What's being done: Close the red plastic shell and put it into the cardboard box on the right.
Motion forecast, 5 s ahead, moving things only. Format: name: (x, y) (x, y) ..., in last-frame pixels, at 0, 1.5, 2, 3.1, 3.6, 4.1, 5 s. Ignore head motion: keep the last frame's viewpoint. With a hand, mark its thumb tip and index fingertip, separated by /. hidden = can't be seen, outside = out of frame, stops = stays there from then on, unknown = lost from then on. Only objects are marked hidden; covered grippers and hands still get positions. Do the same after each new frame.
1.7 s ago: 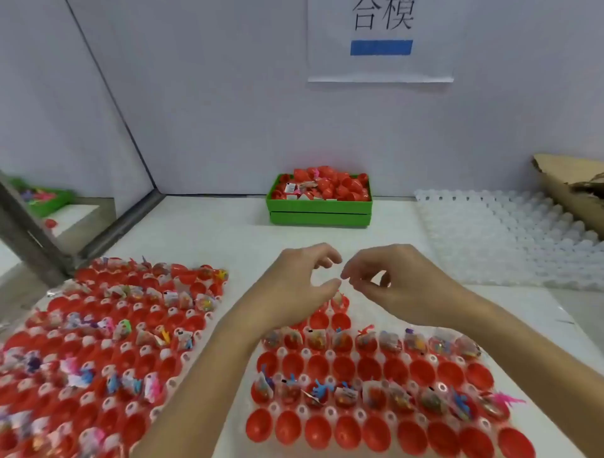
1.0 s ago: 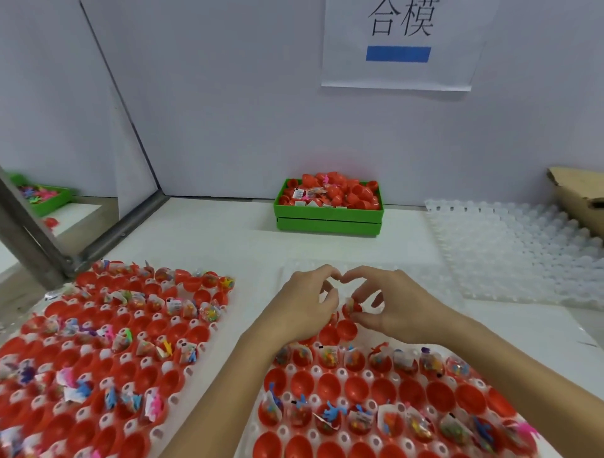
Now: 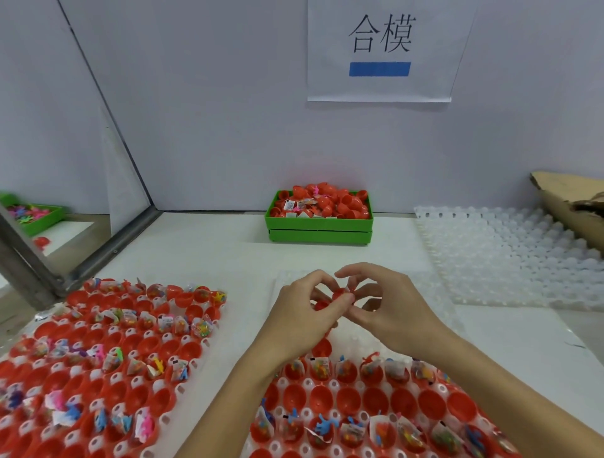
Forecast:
red plastic egg shell: (338, 297) (345, 299) (346, 295) (358, 277) (357, 282) (351, 294) (357, 298)
left hand: (351, 289)/(344, 292) (345, 288)/(346, 286) (345, 287)/(347, 285) (365, 291)/(364, 267) (355, 284)/(359, 278) (350, 292)/(351, 290) (349, 285)/(352, 290)
right hand: (336, 304)/(334, 280) (353, 284)/(337, 278) (358, 297)/(339, 278) (359, 287)/(354, 262) (361, 290)/(367, 273) (362, 294)/(359, 285) (368, 298)/(364, 290)

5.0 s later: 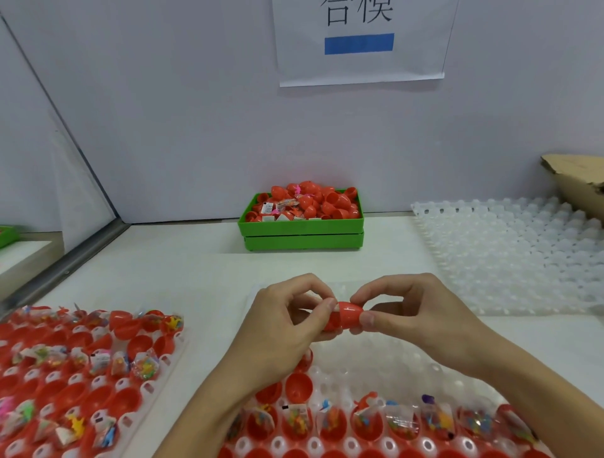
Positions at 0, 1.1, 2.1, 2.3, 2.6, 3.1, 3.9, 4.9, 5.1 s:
red plastic egg shell: (343, 316) (348, 313) (347, 305) (346, 305) (346, 309) (348, 305) stops
left hand: (332, 300)/(336, 307) (344, 313)/(347, 314) (342, 313)/(352, 297) (341, 308)/(344, 285) (345, 309)/(344, 295) (342, 299)/(347, 287) (333, 287)/(348, 274) (350, 312)/(355, 307) (347, 308)/(353, 301)
right hand: (357, 317)/(351, 306) (350, 322)/(345, 300) (352, 316)/(348, 292) (353, 318)/(348, 294) (351, 311)/(346, 298) (360, 301)/(344, 291) (362, 297)/(350, 287) stops

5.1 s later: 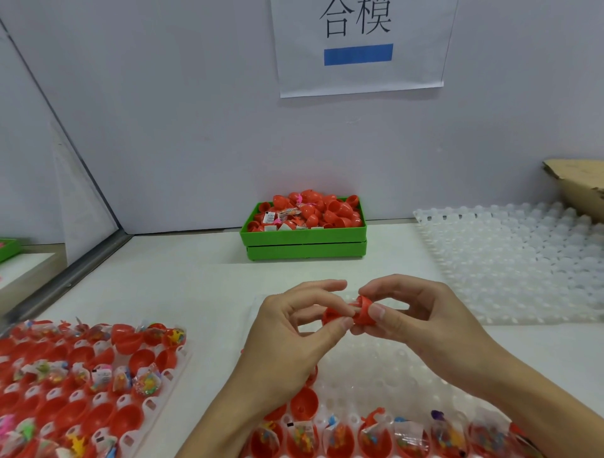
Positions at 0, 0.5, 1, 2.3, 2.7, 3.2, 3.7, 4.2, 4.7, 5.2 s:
left hand: (352, 320)/(358, 314) (359, 312)/(348, 295) (354, 322)/(350, 321) (350, 320)/(357, 321) (346, 321)/(352, 328) (347, 320)/(358, 319) (348, 319)/(356, 312) (358, 324)/(348, 290) (358, 324)/(359, 296) (362, 335)/(359, 301)
right hand: (368, 309)/(358, 298) (368, 310)/(359, 298) (361, 321)/(354, 309) (362, 334)/(356, 309) (358, 340)/(350, 312) (361, 336)/(354, 306) (358, 338)/(352, 307) (362, 331)/(355, 302) (364, 331)/(358, 303) (362, 336)/(354, 303)

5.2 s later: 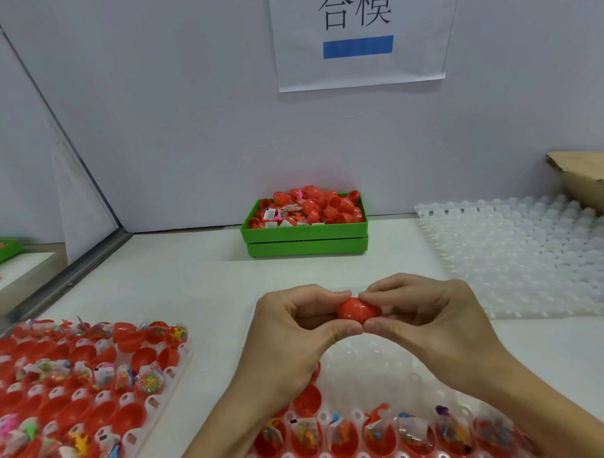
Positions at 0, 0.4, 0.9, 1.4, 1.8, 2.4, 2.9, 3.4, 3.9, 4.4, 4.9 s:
red plastic egg shell: (359, 311) (359, 319) (351, 307) (362, 307) (355, 309) (365, 294) (358, 304) (358, 310) (353, 311) (358, 318) (357, 324)
left hand: (365, 331)/(361, 297) (355, 334)/(364, 315) (343, 315)/(350, 295) (347, 322)/(366, 296) (354, 317)/(358, 286) (367, 314)/(360, 270) (369, 324)/(352, 296) (362, 329)/(363, 297) (361, 324)/(369, 291) (384, 350)/(366, 288) (371, 351)/(386, 303)
right hand: (365, 332)/(357, 298) (362, 340)/(359, 312) (368, 315)/(355, 298) (372, 305)/(339, 281) (356, 313)/(334, 287) (382, 283)/(342, 294) (376, 293)/(351, 287) (363, 315)/(353, 306) (359, 312)/(332, 306) (358, 319)/(333, 301) (360, 331)/(341, 281)

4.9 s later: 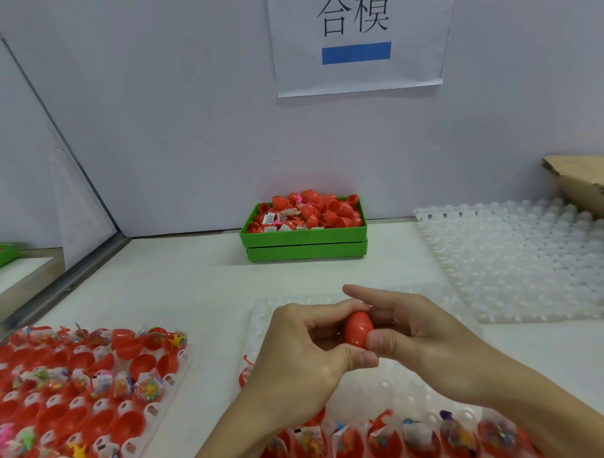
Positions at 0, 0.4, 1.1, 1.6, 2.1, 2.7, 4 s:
red plastic egg shell: (358, 330) (354, 325) (356, 305) (352, 309) (349, 316) (354, 320) (351, 305)
left hand: (372, 358)/(387, 309) (364, 353)/(378, 309) (359, 317)/(375, 291) (353, 321)/(362, 287) (352, 321)/(378, 301) (388, 349)/(359, 303) (334, 300)/(352, 287)
right hand: (361, 337)/(341, 286) (353, 332)/(333, 294) (369, 305)/(350, 290) (365, 308)/(351, 288) (360, 319)/(343, 300) (349, 327)/(330, 311) (360, 312)/(347, 286)

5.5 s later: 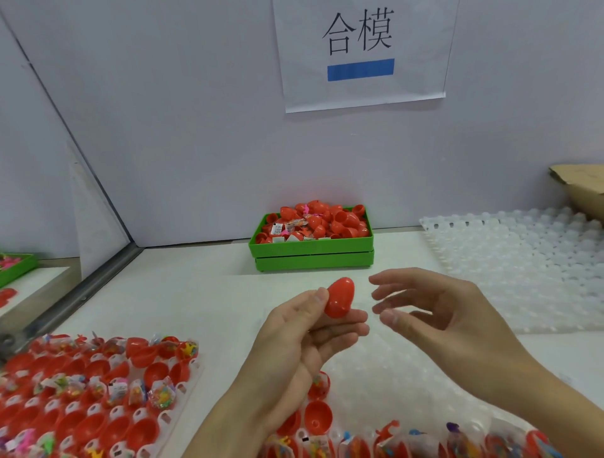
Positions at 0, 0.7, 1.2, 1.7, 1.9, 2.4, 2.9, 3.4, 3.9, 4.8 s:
red plastic egg shell: (340, 297) (365, 326) (366, 328) (365, 328) (365, 329) (359, 331) (361, 330) (363, 326) (351, 322) (363, 319)
left hand: (326, 289)/(354, 299) (375, 349)/(366, 308) (375, 349)/(368, 312) (376, 348)/(370, 311) (376, 349)/(368, 311) (367, 349)/(364, 312) (366, 348)/(364, 312) (364, 330)/(362, 305) (366, 335)/(354, 311) (371, 310)/(379, 300)
right hand: (378, 314)/(368, 287) (372, 328)/(358, 321) (373, 330)/(360, 320) (371, 330)/(359, 319) (371, 331)/(358, 320) (368, 337)/(345, 327) (373, 332)/(356, 320) (371, 332)/(360, 312) (360, 328)/(338, 310) (358, 335)/(338, 302)

